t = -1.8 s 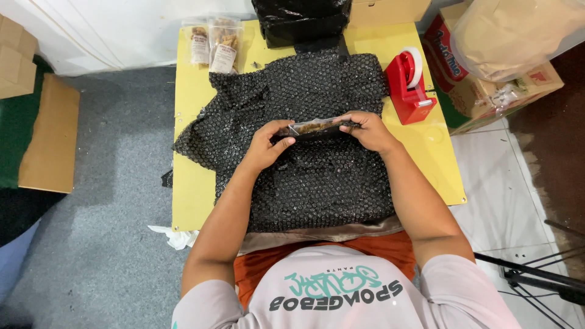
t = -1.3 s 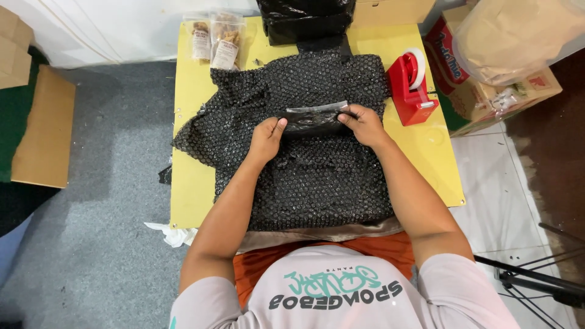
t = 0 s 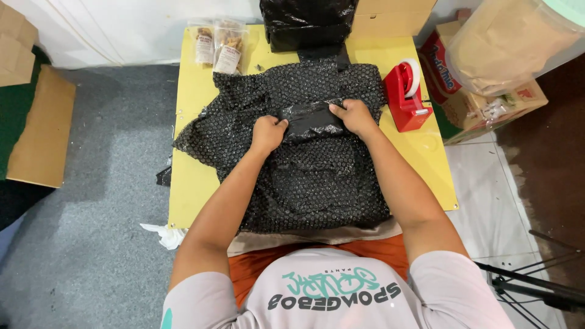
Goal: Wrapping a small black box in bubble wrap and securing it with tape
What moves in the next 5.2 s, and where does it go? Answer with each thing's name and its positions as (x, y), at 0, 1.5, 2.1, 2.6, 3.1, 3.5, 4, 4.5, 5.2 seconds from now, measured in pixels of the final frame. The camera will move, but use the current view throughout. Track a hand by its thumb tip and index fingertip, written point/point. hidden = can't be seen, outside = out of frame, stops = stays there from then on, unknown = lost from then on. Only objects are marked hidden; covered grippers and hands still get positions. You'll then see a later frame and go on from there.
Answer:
small black plastic-wrapped package: (313, 121) (321, 120) (316, 120) (307, 111) (301, 105) (301, 105) (296, 104) (295, 93) (313, 104)
left hand: (282, 122)/(281, 133) (304, 138)/(303, 116) (299, 129)/(298, 119) (280, 118)/(275, 122) (280, 115)/(273, 127) (280, 115)/(273, 126) (274, 109)/(271, 120) (292, 124)/(266, 101) (286, 122)/(272, 93)
right hand: (334, 107)/(341, 116) (347, 98)/(348, 101) (334, 122)/(332, 113) (332, 110)/(334, 108) (324, 101)/(330, 84) (326, 103)/(319, 89) (302, 124)/(300, 104) (305, 99)/(303, 88) (320, 96)/(321, 104)

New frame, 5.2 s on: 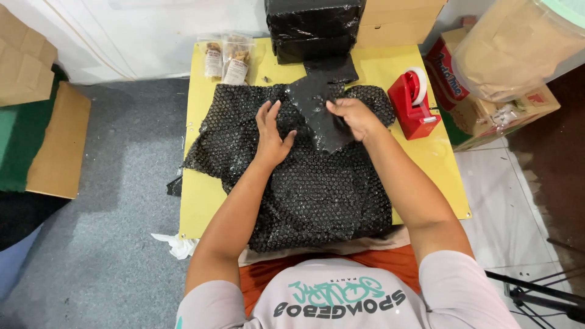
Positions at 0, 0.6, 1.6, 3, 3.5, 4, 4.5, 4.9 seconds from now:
small black plastic-wrapped package: (319, 111) (307, 122) (300, 123) (304, 121) stops
strip of clear tape: hidden hidden hidden hidden hidden (432, 105) (431, 117) (429, 121)
left hand: (292, 130)/(278, 101) (285, 128)/(297, 117) (292, 124)/(296, 124) (302, 128)/(297, 132) stops
right hand: (325, 104)/(327, 111) (323, 110)/(320, 114) (320, 133)/(312, 115) (356, 115)/(352, 105) (426, 101)/(428, 111) (441, 108)/(440, 110) (438, 123)/(436, 126) (427, 125)/(428, 127)

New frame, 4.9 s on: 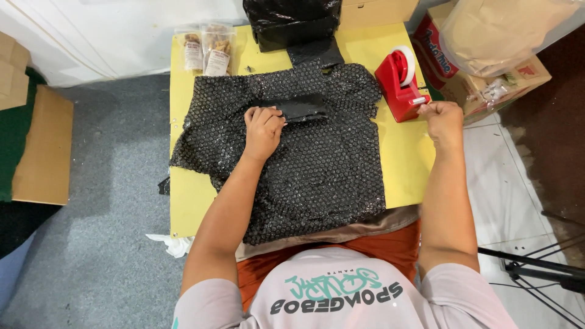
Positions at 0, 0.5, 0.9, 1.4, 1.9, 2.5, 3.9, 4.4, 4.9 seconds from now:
strip of clear tape: (420, 102) (379, 108) (303, 111) (297, 108) (292, 124) stops
left hand: (286, 118)/(282, 123) (286, 119)/(282, 125) (287, 120)/(284, 126) (289, 121)/(284, 125) (293, 125)/(290, 124) (291, 125)/(293, 121) (289, 124)/(292, 123) stops
right hand: (418, 106)/(418, 109) (381, 108)/(381, 103) (303, 114)/(303, 105) (299, 114)/(307, 98) (290, 127)/(300, 122) (292, 128)/(302, 126) (295, 123)/(295, 121) (293, 124)/(295, 119) (291, 125)/(292, 123)

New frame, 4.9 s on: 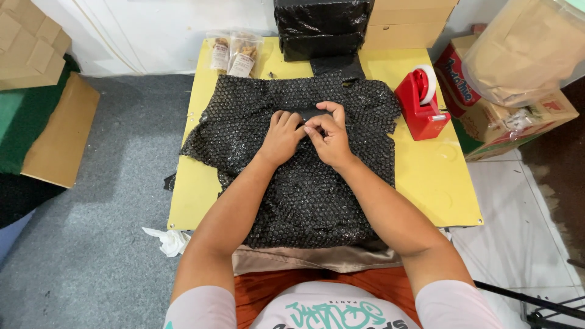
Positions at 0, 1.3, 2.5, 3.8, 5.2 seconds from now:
strip of clear tape: (305, 125) (305, 125) (319, 117) (323, 110) (316, 122)
left hand: (305, 130)/(304, 130) (305, 130)/(303, 131) (304, 128)/(312, 126) (305, 124)/(308, 125) (303, 123)/(311, 120)
right hand: (307, 125)/(308, 123) (309, 126)/(309, 121) (321, 119)/(317, 112) (327, 116)/(327, 118) (318, 126)/(318, 128)

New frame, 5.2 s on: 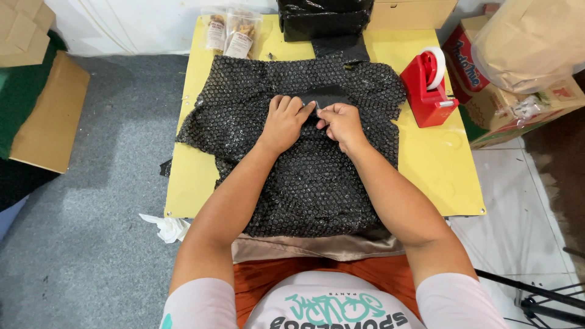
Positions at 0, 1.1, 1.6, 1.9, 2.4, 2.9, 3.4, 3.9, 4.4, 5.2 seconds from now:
small black plastic-wrapped package: (314, 99) (307, 91) (311, 95) (312, 96) (313, 97) (311, 102) (306, 101) (309, 105) (303, 90) (304, 95)
strip of clear tape: (317, 108) (307, 98) (313, 103) (313, 103) (314, 103) (316, 106) hidden hidden hidden hidden
left hand: (304, 109)/(312, 105) (291, 102)/(301, 95) (295, 104)/(306, 98) (296, 106)/(308, 100) (298, 106)/(309, 102) (306, 113)/(310, 108) (293, 114)/(295, 108) (316, 122)/(296, 87) (291, 111)/(297, 100) (305, 112)/(302, 105)
right hand: (319, 112)/(319, 114) (316, 115)/(314, 117) (314, 110)/(315, 109) (315, 110)/(316, 110) (317, 111)/(316, 113) (334, 95)/(331, 107) (314, 121)/(310, 99) (329, 101)/(324, 89) (323, 102)/(319, 83) (317, 108)/(324, 104)

